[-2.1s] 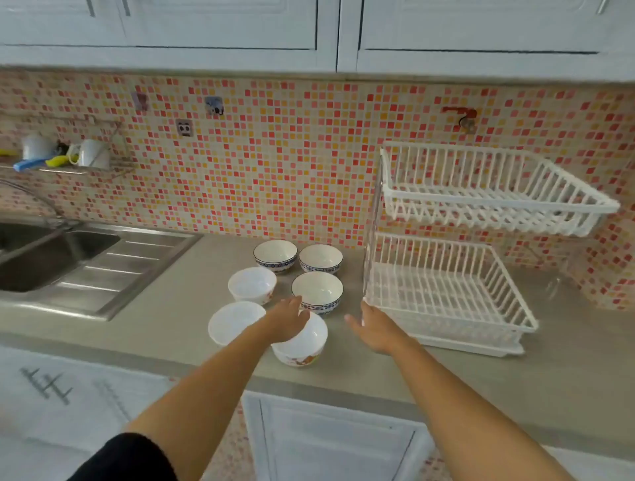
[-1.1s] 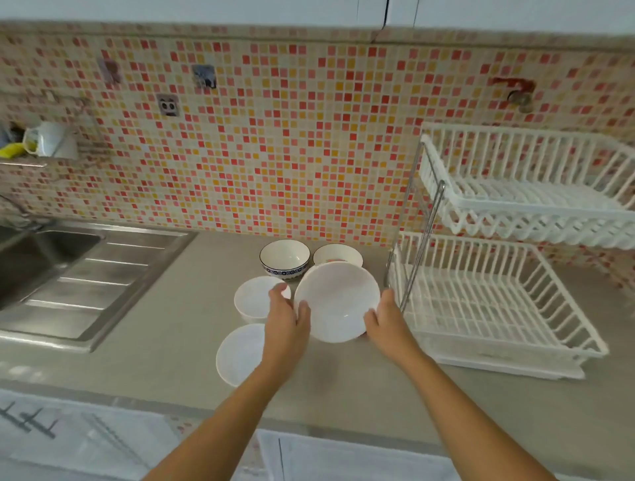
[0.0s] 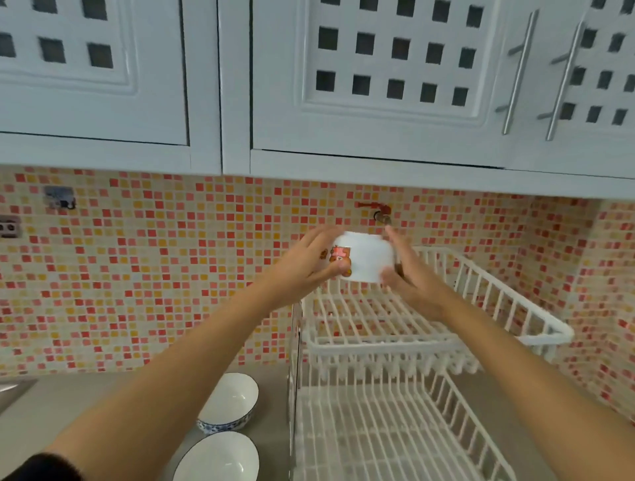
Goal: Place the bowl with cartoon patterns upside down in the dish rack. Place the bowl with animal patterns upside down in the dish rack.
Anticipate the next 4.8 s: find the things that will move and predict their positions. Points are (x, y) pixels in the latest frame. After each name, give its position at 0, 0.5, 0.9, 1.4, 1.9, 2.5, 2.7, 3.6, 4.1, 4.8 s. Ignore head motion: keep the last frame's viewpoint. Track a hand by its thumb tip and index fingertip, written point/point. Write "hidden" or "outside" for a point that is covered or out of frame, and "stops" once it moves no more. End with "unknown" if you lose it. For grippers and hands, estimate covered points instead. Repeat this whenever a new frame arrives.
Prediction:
white bowl with cartoon bear: (361, 257) (362, 286) (363, 295) (345, 306) stops
white bowl with animal patterns: outside outside outside outside outside outside (68, 446) (364, 236) (358, 277) (345, 293)
left hand: (352, 262)/(343, 227) (350, 308)/(346, 275) (351, 315)/(347, 281) (277, 263)/(271, 237) (40, 460)/(35, 439) outside outside (351, 230)/(348, 211) (354, 291)/(348, 261) (276, 266)/(270, 243)
right hand: (373, 271)/(382, 227) (365, 308)/(362, 260) (367, 316)/(361, 269) (303, 249)/(312, 220) (94, 459)/(131, 416) outside (120, 447)/(134, 421) (386, 261)/(387, 207) (369, 304)/(367, 252) (290, 263)/(297, 233)

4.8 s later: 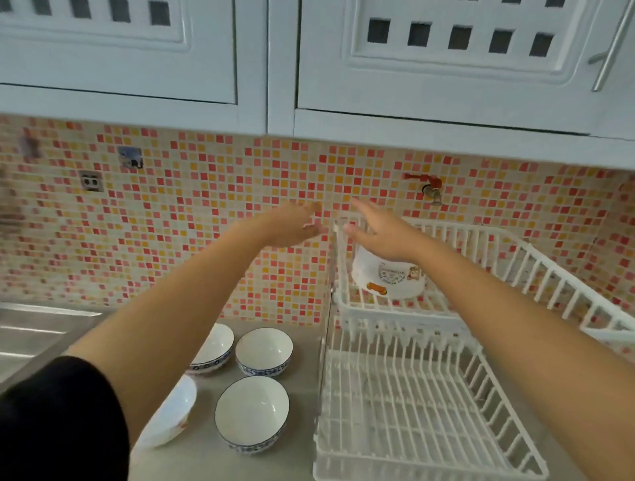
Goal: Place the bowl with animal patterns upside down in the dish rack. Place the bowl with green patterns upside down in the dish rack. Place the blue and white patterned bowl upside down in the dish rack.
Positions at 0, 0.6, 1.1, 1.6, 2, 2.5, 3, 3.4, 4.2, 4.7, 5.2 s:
white bowl with green patterns: (171, 413) (171, 413) (159, 393) (178, 252) (329, 177) (442, 206) (429, 231) (418, 252) (403, 269) stops
left hand: (317, 228)/(313, 206) (149, 364)/(142, 357) (115, 415)/(116, 411) (136, 249)/(143, 238) (279, 177)/(286, 161) (392, 189)/(397, 207) (389, 214)/(391, 214) (414, 223)/(398, 199) (408, 267)/(383, 227) (311, 210)/(297, 187) (211, 335)/(200, 316)
right hand: (331, 226)/(340, 197) (177, 373)/(200, 362) (187, 399)/(194, 387) (216, 267)/(229, 246) (370, 202)/(385, 172) (484, 240)/(483, 181) (470, 263)/(477, 193) (422, 294)/(441, 211) (414, 306)/(426, 226) (343, 211)/(361, 174) (245, 334)/(273, 305)

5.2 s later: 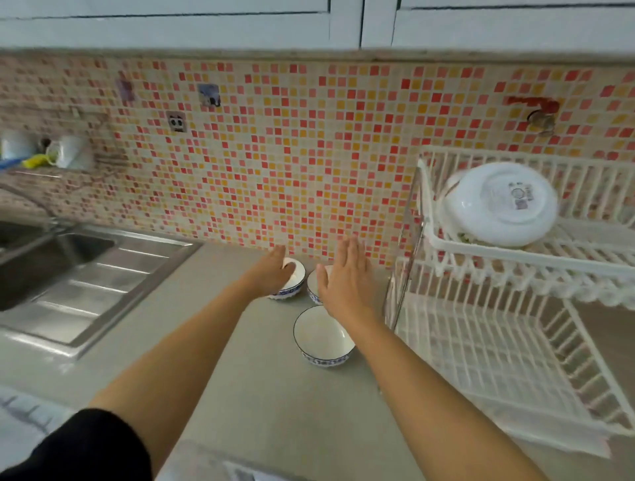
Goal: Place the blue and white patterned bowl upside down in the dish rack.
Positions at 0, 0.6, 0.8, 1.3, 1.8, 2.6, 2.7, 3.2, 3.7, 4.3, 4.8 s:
blue and white floral bowl: (323, 336) (325, 336) (322, 337) (284, 255) (395, 143) outside outside outside outside (608, 228) (605, 228)
left hand: (291, 265)/(279, 248) (302, 350)/(290, 338) (295, 351)/(290, 335) (243, 268)/(243, 243) (348, 113)/(337, 88) (626, 148)/outside outside outside (607, 246)/(628, 185) (585, 253)/(612, 199) (615, 252)/(609, 192)
right hand: (323, 266)/(348, 242) (348, 347)/(361, 329) (351, 345)/(360, 327) (319, 258)/(333, 241) (475, 150)/(476, 130) outside outside outside outside outside/(633, 209) outside/(617, 190)

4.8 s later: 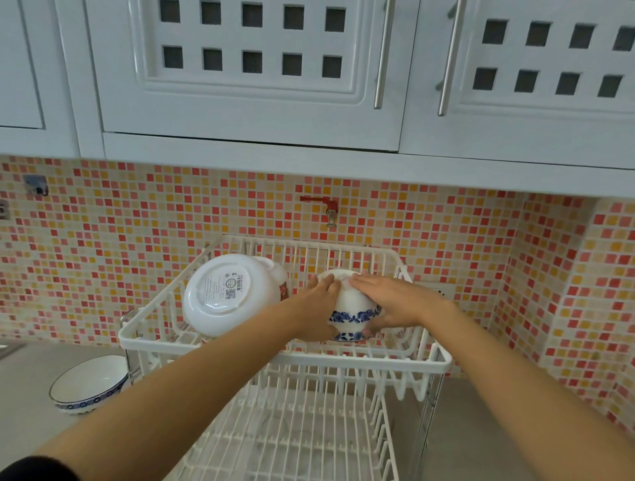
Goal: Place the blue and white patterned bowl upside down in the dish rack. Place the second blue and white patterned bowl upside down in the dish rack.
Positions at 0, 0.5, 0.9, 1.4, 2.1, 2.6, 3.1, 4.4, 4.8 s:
blue and white floral bowl: (348, 306) (352, 305) (334, 317) stops
blue and white banded bowl: (49, 384) (49, 384) (49, 384) (49, 384) (80, 377) (81, 374) (34, 292) (314, 220) (355, 255)
left hand: (339, 329)/(339, 275) (337, 324)/(337, 271) (239, 228)/(236, 194) (8, 280)/(12, 259) (53, 375)/(47, 380) (41, 388)/(50, 388) outside (250, 238)/(260, 179) (324, 286)/(344, 214)
right hand: (359, 332)/(346, 273) (356, 331)/(350, 273) (270, 244)/(284, 209) (26, 289)/(58, 253) (80, 385)/(92, 400) (75, 396)/(66, 404) (66, 291)/(82, 281) (312, 278)/(309, 180) (369, 298)/(363, 227)

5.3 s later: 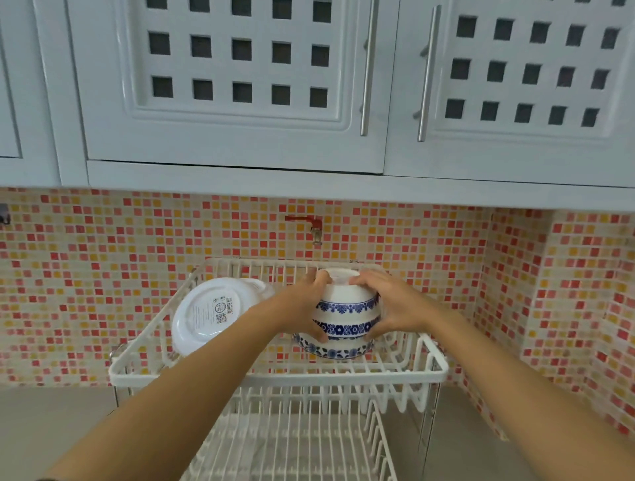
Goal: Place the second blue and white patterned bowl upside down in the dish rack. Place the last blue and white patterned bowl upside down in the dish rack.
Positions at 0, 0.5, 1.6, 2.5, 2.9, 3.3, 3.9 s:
blue and white floral bowl: (145, 429) (145, 429) (145, 429) (145, 429) (144, 428) (134, 407) (48, 340)
left hand: (327, 342)/(329, 288) (323, 353)/(326, 299) (150, 247)/(147, 222) (71, 385)/(75, 374) (105, 435)/(99, 437) (79, 423)/(88, 421) outside/(1, 295)
right hand: (360, 336)/(346, 281) (361, 349)/(348, 297) (167, 256)/(191, 226) (124, 395)/(155, 387) (142, 429)/(157, 447) (134, 423)/(141, 425) (56, 317)/(76, 302)

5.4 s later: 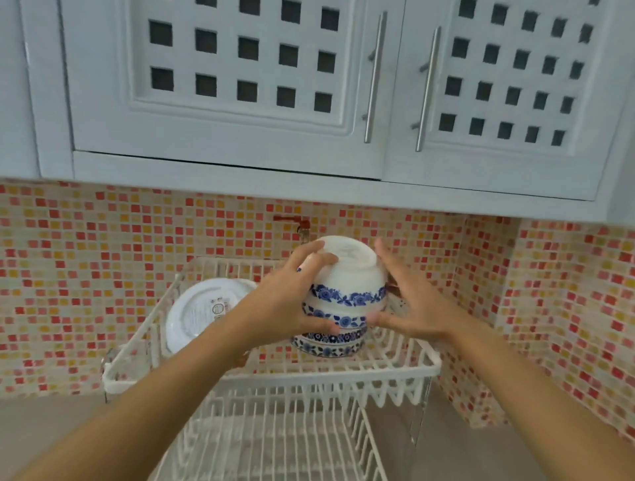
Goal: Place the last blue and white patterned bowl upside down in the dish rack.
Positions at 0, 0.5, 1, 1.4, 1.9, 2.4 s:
blue and white floral bowl: (343, 278) (347, 300) (344, 313) stops
left hand: (344, 329)/(339, 257) (338, 350)/(334, 293) (327, 350)/(332, 281) (334, 357)/(326, 273) (336, 360)/(325, 275) (337, 361)/(326, 275)
right hand: (361, 322)/(374, 239) (352, 343)/(362, 262) (356, 357)/(364, 266) (357, 359)/(358, 271) (363, 360)/(362, 272) (360, 356)/(363, 273)

